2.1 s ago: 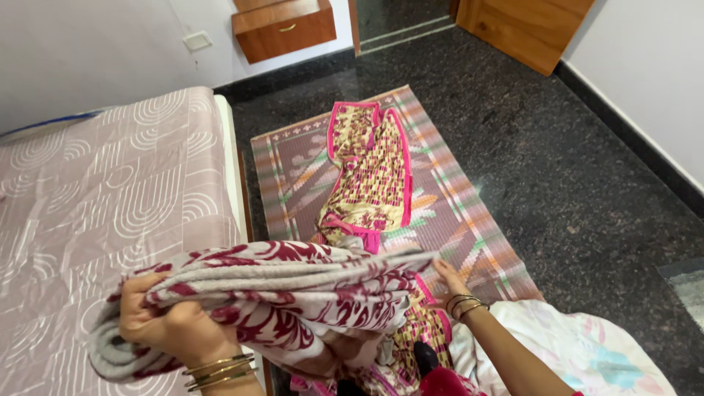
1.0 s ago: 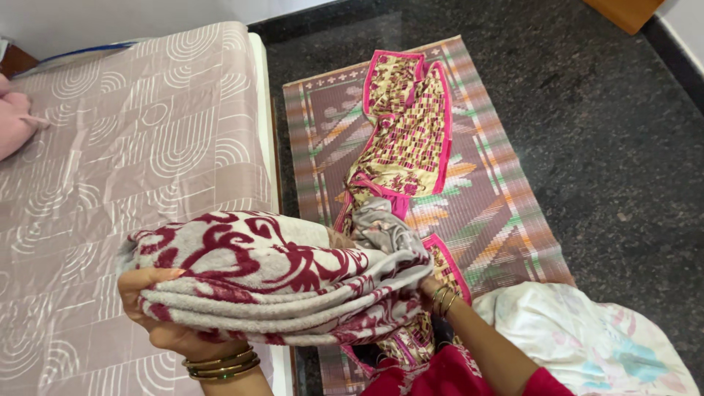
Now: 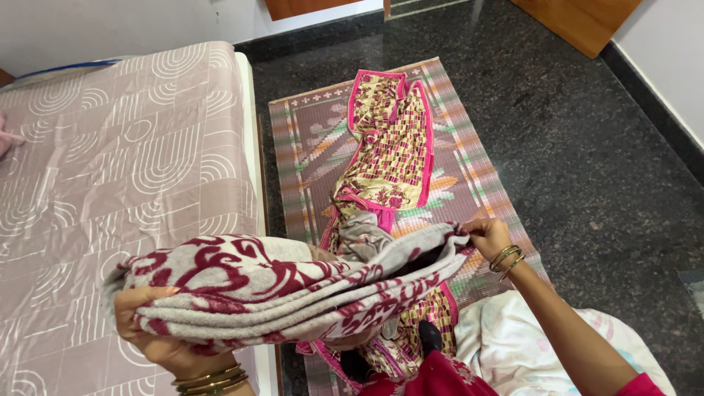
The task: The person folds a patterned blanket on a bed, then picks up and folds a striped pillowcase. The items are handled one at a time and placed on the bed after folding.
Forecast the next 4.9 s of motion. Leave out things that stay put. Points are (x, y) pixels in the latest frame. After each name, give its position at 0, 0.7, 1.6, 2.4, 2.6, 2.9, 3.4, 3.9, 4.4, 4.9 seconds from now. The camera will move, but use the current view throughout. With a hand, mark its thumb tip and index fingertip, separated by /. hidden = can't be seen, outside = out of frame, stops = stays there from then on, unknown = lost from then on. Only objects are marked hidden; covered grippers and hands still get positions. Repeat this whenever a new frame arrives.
maroon, white and brown patterned blanket: (292, 291) (314, 289) (374, 246) (443, 198) (415, 213) (414, 255) (417, 258) (421, 246) (411, 252) (372, 236)
left hand: (161, 296)/(170, 304) (178, 317)/(162, 302) (199, 281)/(184, 263) (309, 122)/(296, 123) (303, 170)/(297, 188) (343, 238)/(367, 253) (416, 268)/(402, 261) (415, 257)/(413, 272) (386, 258)/(389, 252) (304, 202)/(309, 194)
right hand: (469, 233)/(464, 230) (511, 195)/(518, 191) (648, 150)/(626, 125) outside/(701, 117) (590, 187)/(584, 185) (447, 256)/(442, 256) (431, 277)/(427, 274) (421, 275)/(419, 274) (423, 253)/(419, 251) (425, 238)/(423, 228)

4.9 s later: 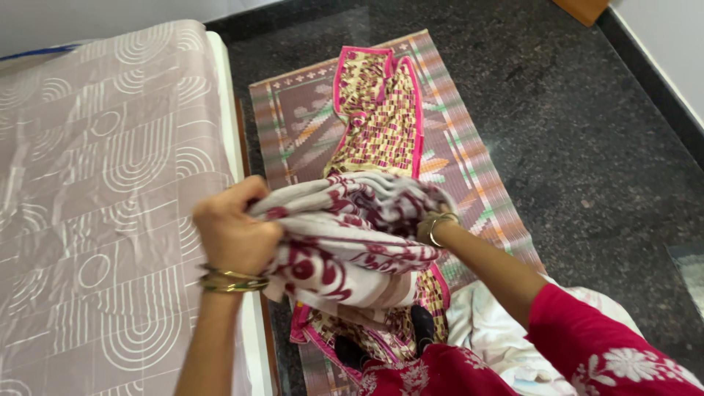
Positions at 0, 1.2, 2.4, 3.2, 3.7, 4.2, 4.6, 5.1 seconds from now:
maroon, white and brown patterned blanket: (352, 240) (334, 270) (346, 172) (349, 186) (240, 177) outside outside (43, 312)
left hand: (264, 214)/(268, 205) (209, 272)/(204, 265) (81, 194)/(67, 174) (123, 267)/(106, 221) (23, 188)/outside outside outside outside
right hand: (413, 235)/(411, 223) (483, 229)/(480, 220) (606, 4)/outside outside outside outside outside (200, 281)/(192, 270)

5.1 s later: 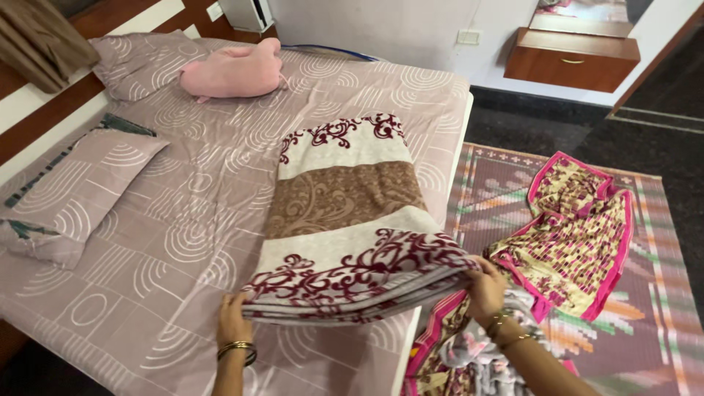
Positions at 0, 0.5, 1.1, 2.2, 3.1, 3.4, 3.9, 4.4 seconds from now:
maroon, white and brown patterned blanket: (350, 220) (311, 214) (286, 288) (338, 226) (336, 217) (327, 224) (336, 229) (324, 273)
left hand: (242, 314)/(245, 289) (166, 240)/(172, 223) (101, 304)/(104, 282) (269, 206)/(259, 180) (227, 255)/(232, 256) (230, 288)/(222, 289) (218, 276)/(224, 273) (186, 329)/(194, 336)
right hand: (468, 267)/(467, 254) (484, 299)/(486, 281) (500, 341)/(492, 321) (437, 202)/(444, 196) (452, 387)/outside outside (380, 330)/(385, 331) outside

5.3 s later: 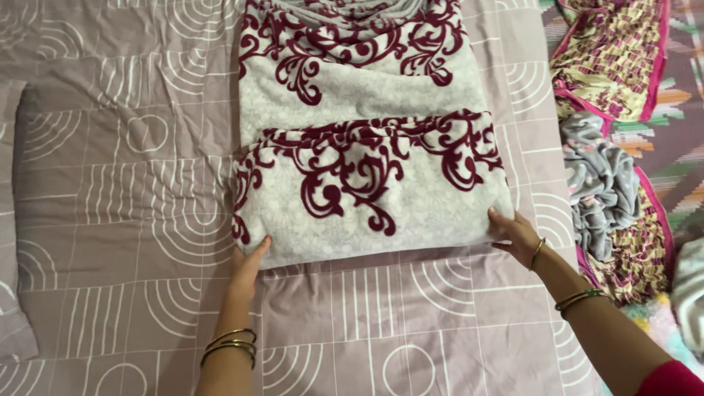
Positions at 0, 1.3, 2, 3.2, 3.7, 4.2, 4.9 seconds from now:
maroon, white and brown patterned blanket: (366, 148) (382, 212) (419, 79) (383, 166) (364, 149) stops
left hand: (268, 238)/(253, 229) (240, 274)/(247, 275) (92, 145)/(136, 124) (351, 213)/(332, 178) (363, 181)/(347, 142) (318, 264)/(306, 241) outside
right hand: (492, 212)/(491, 213) (551, 222)/(532, 232) outside/(702, 84) (426, 188)/(432, 152) (406, 164)/(416, 118) (422, 230)/(428, 206) (174, 321)/(188, 309)

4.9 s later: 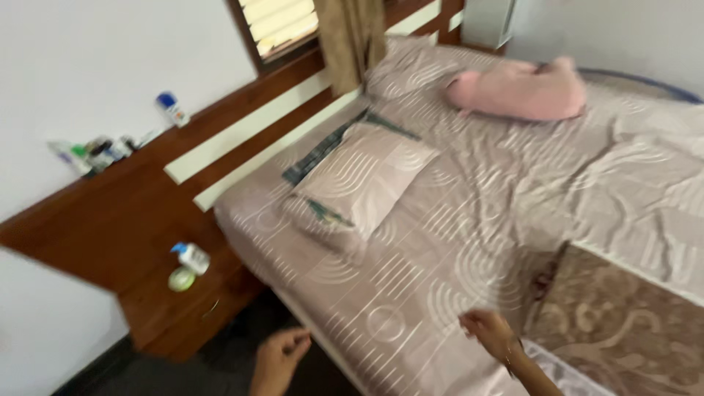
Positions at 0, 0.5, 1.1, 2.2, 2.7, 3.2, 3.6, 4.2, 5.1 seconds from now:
dark teal striped cloth: (330, 145) (330, 145) (338, 148) (348, 145) (503, 319) hidden hidden hidden hidden
left hand: (309, 336)/(308, 330) (253, 235)/(256, 232) (239, 169)/(243, 167) (311, 171)/(301, 139) (445, 250)/(465, 254) unknown
right hand: (459, 320)/(460, 322) (341, 234)/(344, 235) (298, 192)/(302, 191) (338, 45)/(345, 32) outside unknown

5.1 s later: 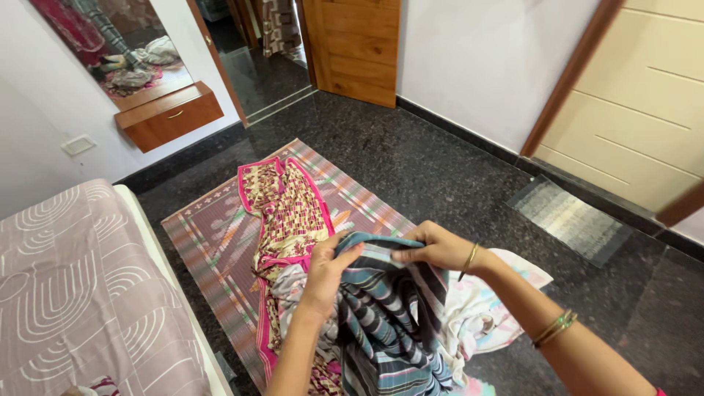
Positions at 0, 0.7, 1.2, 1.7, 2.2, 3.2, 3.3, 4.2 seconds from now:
dark teal striped cloth: (391, 314) (347, 218) (312, 214) (335, 182) (343, 203) (320, 210) (322, 204) (323, 196)
left hand: (364, 251)/(368, 247) (283, 200)/(289, 203) (312, 159)/(310, 166) (275, 172)/(280, 171) (327, 197)/(322, 181) (288, 194)/(283, 187) (274, 203)/(268, 200) (190, 206)/(191, 204)
right hand: (394, 254)/(403, 259) (432, 98)/(432, 100) (324, 161)/(320, 163) (371, 95)/(368, 90) (355, 137)/(348, 138) (327, 143)/(322, 146) (342, 125)/(338, 130) (383, 129)/(383, 135)

